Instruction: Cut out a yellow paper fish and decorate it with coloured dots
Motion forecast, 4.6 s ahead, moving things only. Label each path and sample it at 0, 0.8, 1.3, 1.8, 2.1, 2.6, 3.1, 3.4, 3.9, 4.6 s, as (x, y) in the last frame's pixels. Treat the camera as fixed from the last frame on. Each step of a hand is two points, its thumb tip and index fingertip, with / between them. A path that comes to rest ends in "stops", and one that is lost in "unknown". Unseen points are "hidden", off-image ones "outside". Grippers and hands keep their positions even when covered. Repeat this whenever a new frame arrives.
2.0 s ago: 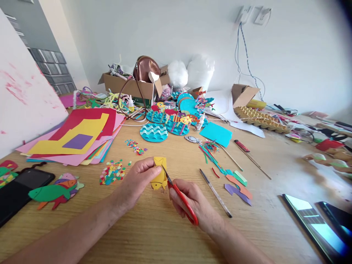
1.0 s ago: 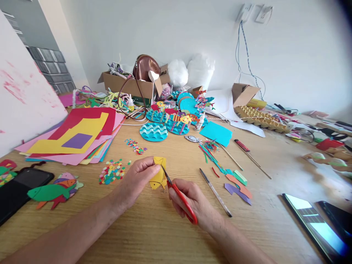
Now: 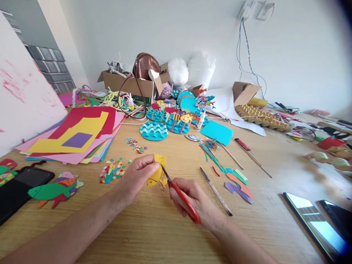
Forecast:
yellow paper fish: (156, 172) (154, 172) (158, 173) (163, 174) (165, 176) (167, 176) (168, 177) (168, 177) (168, 176) (169, 180)
red-handled scissors: (180, 193) (180, 193) (180, 193) (181, 195) (181, 197) (182, 198) stops
left hand: (160, 164)/(157, 174) (159, 165)/(160, 173) (162, 163)/(160, 168) (165, 166)/(163, 170) (167, 168)/(164, 172) (166, 169)/(165, 174) (167, 169)/(166, 175) (167, 169)/(166, 176) (164, 167)/(163, 177) (165, 169)/(163, 180)
right hand: (166, 189)/(178, 202) (166, 193)/(179, 203) (167, 187)/(176, 204) (169, 184)/(171, 202) (169, 184)/(168, 200) (168, 185)/(166, 199) (166, 187)/(166, 200) (166, 186)/(169, 202) (166, 188)/(167, 203) (166, 186)/(162, 198)

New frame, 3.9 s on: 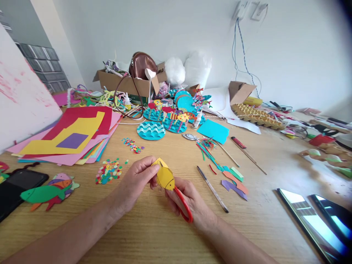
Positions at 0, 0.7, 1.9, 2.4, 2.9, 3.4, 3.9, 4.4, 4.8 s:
yellow paper fish: (165, 175) (166, 178) (159, 178) (154, 179) (162, 185) (169, 166) (166, 165) (163, 166) (147, 156)
red-handled scissors: (180, 197) (181, 198) (180, 189) (191, 167) (187, 168) (198, 164) (193, 165) (191, 167) (183, 183)
left hand: (161, 166)/(160, 176) (162, 168)/(159, 179) (159, 168)/(156, 174) (163, 170)/(160, 168) (171, 180)/(171, 175) (174, 167)/(170, 171) (176, 171)/(171, 177) (173, 172)/(170, 180) (161, 160)/(160, 164)
right hand: (162, 187)/(164, 202) (163, 185)/(159, 197) (167, 182)/(174, 199) (176, 173)/(180, 167) (173, 178)/(180, 172) (184, 166)/(188, 163) (180, 170)/(184, 166) (177, 175)/(181, 168) (171, 176)/(176, 188)

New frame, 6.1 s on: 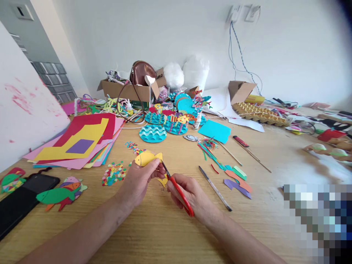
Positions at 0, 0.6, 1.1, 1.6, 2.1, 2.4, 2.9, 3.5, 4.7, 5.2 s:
yellow paper fish: (147, 158) (146, 158) (146, 157) (148, 158) (148, 157) (148, 157) (148, 158) (150, 164) (155, 175) (155, 175)
left hand: (162, 160)/(162, 161) (161, 161)/(161, 161) (161, 160)/(161, 161) (161, 162)/(161, 162) (161, 162)/(160, 163) (159, 162)/(159, 161) (161, 162)/(160, 163) (157, 161)/(157, 161) (163, 165)/(159, 168) (163, 165)/(159, 169)

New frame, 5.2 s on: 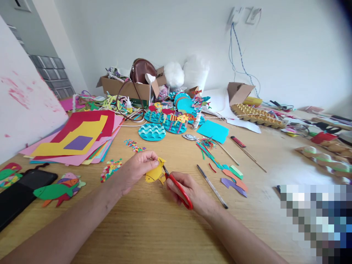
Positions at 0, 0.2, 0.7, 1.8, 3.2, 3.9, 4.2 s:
yellow paper fish: (155, 172) (154, 172) (154, 173) (146, 186) (138, 204) stops
red-handled scissors: (177, 185) (177, 185) (176, 186) (169, 195) (177, 178) (182, 169) (185, 165)
left hand: (163, 162)/(159, 166) (163, 163)/(158, 167) (162, 163)/(157, 167) (157, 175)/(151, 179) (146, 174)/(147, 177) (167, 173)/(168, 169) (172, 174)/(168, 173)
right hand: (163, 179)/(174, 195) (164, 178)/(175, 195) (164, 179)/(175, 194) (155, 191)/(168, 203) (167, 175)/(176, 188) (167, 180)/(174, 174) (172, 173)/(177, 168)

